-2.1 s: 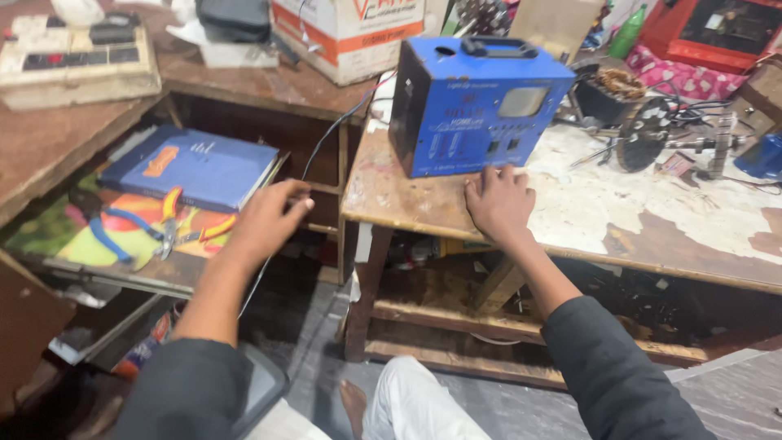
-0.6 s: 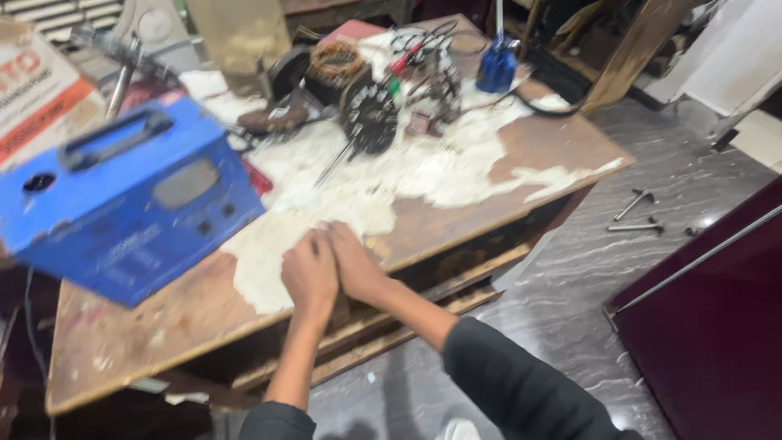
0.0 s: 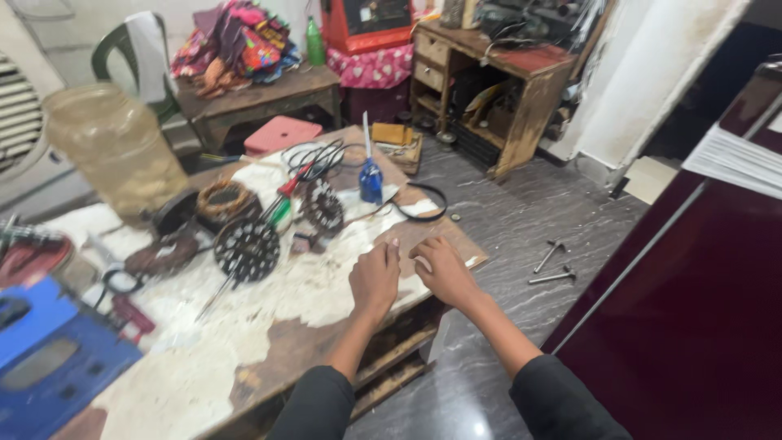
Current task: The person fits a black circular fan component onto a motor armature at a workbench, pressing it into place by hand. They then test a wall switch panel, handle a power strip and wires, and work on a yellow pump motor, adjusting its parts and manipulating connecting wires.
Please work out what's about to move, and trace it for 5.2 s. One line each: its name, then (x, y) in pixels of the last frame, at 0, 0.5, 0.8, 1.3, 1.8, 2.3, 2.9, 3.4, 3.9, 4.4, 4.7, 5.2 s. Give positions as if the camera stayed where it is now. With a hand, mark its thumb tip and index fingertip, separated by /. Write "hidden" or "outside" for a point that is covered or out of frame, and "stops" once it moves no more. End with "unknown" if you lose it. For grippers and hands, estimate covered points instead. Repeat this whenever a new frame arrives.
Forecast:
left hand: (394, 242)/(394, 264) (449, 201)/(448, 220) (440, 170)/(437, 188) (399, 154)/(397, 177) (300, 187)/(303, 203) (234, 196)/(233, 209) (390, 98)/(379, 109) (370, 90)/(363, 95) (336, 69)/(329, 73) (299, 74)/(290, 75) (298, 88)/(288, 90) (306, 126)/(298, 126)
right hand: (418, 266)/(413, 258) (468, 226)/(467, 219) (465, 178)/(473, 190) (426, 160)/(447, 168) (336, 163)/(341, 162) (267, 183)/(273, 184) (407, 102)/(412, 103) (390, 103)/(391, 93) (357, 85)/(356, 73) (326, 79)/(324, 66) (318, 94)/(316, 84) (313, 128)/(314, 122)

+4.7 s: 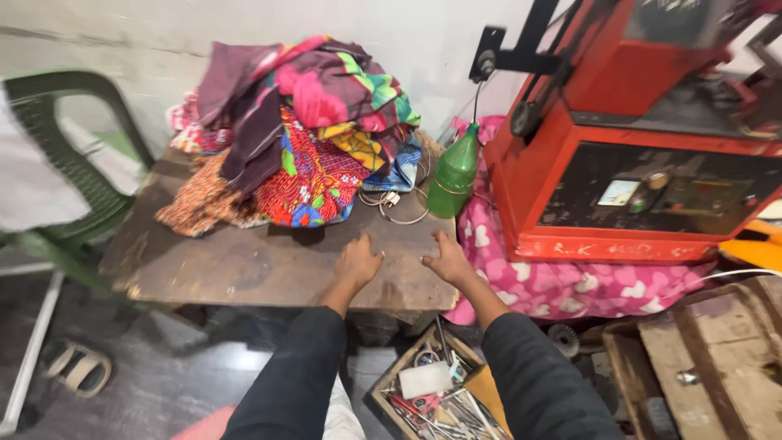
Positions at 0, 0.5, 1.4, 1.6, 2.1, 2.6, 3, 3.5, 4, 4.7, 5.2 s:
thin beige power cord with white plug: (397, 202) (397, 202) (392, 275) (405, 322) (371, 407) outside outside hidden hidden hidden hidden
left hand: (382, 255)/(367, 242) (383, 275)/(376, 259) (390, 277)/(390, 289) (373, 290)/(375, 306) (350, 329)/(319, 357) outside unknown
right hand: (421, 261)/(433, 233) (395, 279)/(407, 260) (409, 373)/(420, 371) (438, 371)/(429, 346) (360, 374)/(383, 296) outside outside outside unknown

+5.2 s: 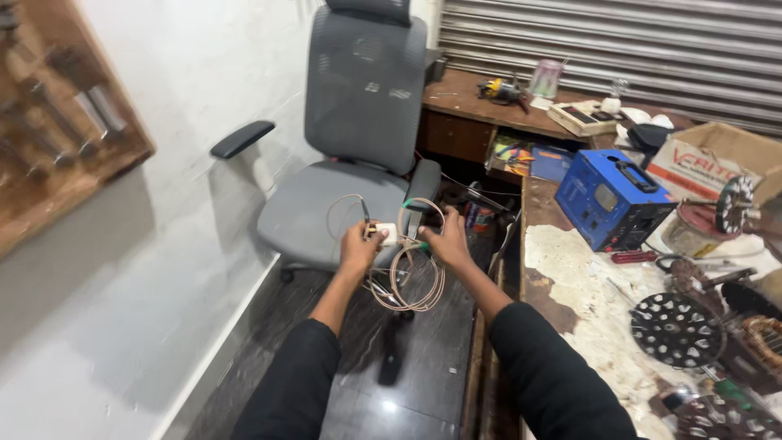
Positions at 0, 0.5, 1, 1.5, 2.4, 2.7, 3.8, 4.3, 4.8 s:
thin beige power cord with white plug: (406, 257) (440, 233) (487, 183) (501, 173) (513, 147) (550, 124) (548, 150) (551, 138) (538, 153)
left hand: (391, 227)/(384, 222) (447, 185)/(454, 192) (487, 155)/(500, 150) (500, 137)/(505, 141) (508, 112)/(512, 121) (532, 82)/(536, 92) (552, 151)/(556, 148) (555, 98)/(564, 108) (540, 96)/(544, 107)
right hand: (417, 224)/(435, 206) (459, 198)/(450, 206) (512, 143)/(497, 154) (525, 112)/(499, 136) (515, 129)/(518, 128) (556, 106)/(564, 101) (551, 127)/(549, 131) (544, 138)/(547, 143) (563, 135)/(567, 145)

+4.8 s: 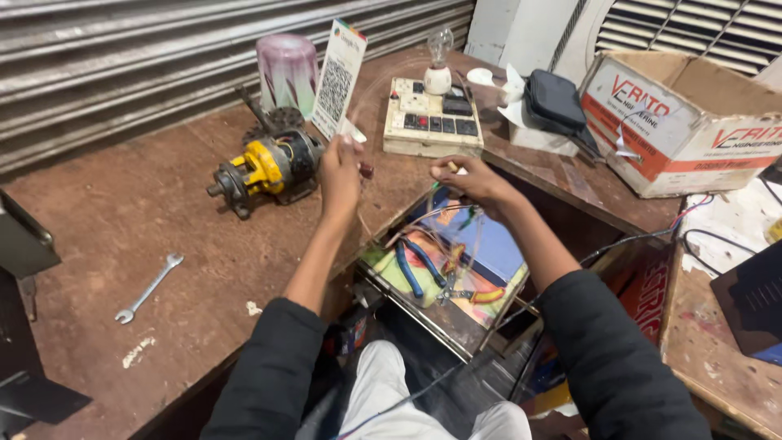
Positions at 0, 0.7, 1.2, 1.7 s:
thin beige power cord with white plug: (425, 220) (402, 208) (398, 210) (401, 203)
left hand: (345, 125)/(361, 141) (377, 171)/(391, 178) (356, 150)/(380, 152) (367, 132)/(382, 133)
right hand: (430, 166)/(430, 172) (392, 178)/(391, 186) (390, 215)/(397, 218) (399, 218)/(401, 217)

